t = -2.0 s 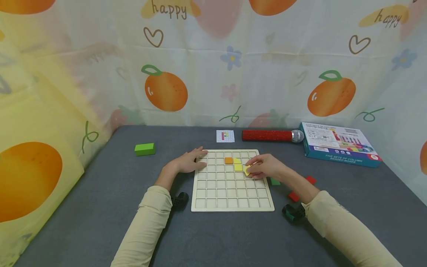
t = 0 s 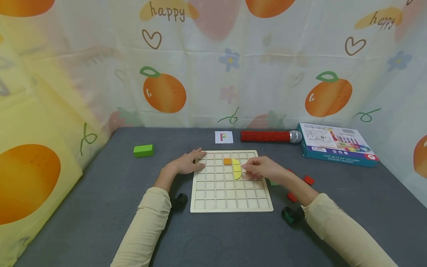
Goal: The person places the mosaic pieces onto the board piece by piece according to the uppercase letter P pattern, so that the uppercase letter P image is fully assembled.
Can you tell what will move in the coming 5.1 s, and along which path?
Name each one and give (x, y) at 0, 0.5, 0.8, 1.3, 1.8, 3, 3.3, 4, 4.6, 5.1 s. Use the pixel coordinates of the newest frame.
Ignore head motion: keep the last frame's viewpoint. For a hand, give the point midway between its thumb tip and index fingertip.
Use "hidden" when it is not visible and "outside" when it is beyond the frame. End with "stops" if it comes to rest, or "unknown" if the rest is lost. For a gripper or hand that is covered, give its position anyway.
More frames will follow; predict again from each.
green square tile: (274, 183) (274, 183) (274, 183) (274, 183) (273, 181) (272, 177) (270, 176) (259, 172) (246, 171) (239, 172)
right hand: (239, 169) (250, 166) (255, 164) (260, 169) (264, 178) (265, 177) (265, 175) (253, 170) (242, 169) (236, 169)

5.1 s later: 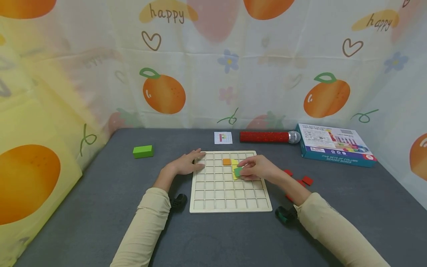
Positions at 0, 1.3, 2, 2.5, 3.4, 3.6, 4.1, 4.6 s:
green square tile: (238, 172) (230, 175) stops
right hand: (235, 169) (226, 172) (225, 171) (225, 171) (237, 163) (244, 162) (257, 158) (268, 156)

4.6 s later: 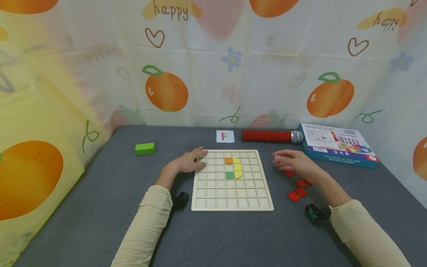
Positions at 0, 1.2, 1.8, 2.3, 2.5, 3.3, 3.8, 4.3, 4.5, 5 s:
red square tile: (290, 174) (290, 174) (290, 174) (290, 173) (290, 172) (291, 168) (291, 163) (285, 160) (280, 160) (268, 163)
right hand: (270, 156) (278, 155) (279, 165) (281, 168) (281, 168) (284, 167) (284, 160) (280, 157) (276, 159) (264, 161)

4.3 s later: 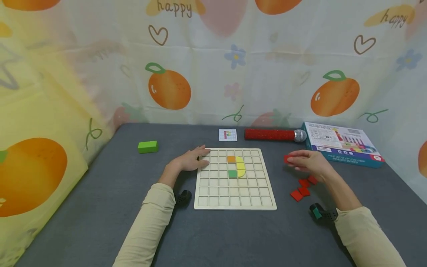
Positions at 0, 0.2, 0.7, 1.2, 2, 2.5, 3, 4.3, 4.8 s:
red square tile: (288, 159) (283, 159) (271, 162) (258, 159) (242, 158) (235, 159) (231, 159) (225, 159) (223, 159)
right hand: (283, 157) (279, 158) (267, 160) (255, 158) (239, 157) (232, 157) (227, 157) (220, 155) (217, 155)

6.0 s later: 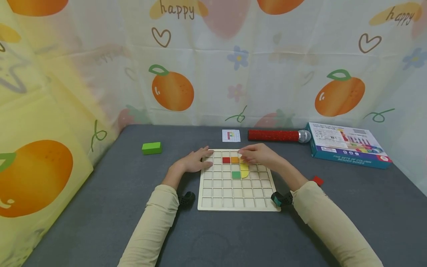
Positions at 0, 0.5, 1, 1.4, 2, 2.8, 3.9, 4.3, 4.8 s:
red square tile: (318, 181) (318, 181) (318, 181) (318, 181) (318, 181) (318, 181) (321, 182) (323, 179) (318, 171)
right hand: (235, 153) (246, 154) (261, 156) (272, 156) (289, 158) (304, 165) (312, 178) (313, 176) (309, 170)

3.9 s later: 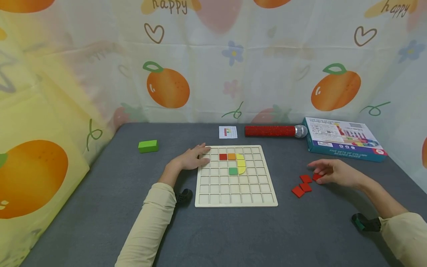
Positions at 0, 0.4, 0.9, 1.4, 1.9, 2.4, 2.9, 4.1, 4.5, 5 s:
red square tile: (317, 177) (319, 174) (314, 166) (297, 164) (278, 161) (260, 162) (245, 161) (231, 162) (229, 162) (226, 162)
right hand: (308, 173) (309, 171) (306, 166) (291, 162) (273, 159) (255, 160) (242, 159) (226, 160) (225, 159) (222, 159)

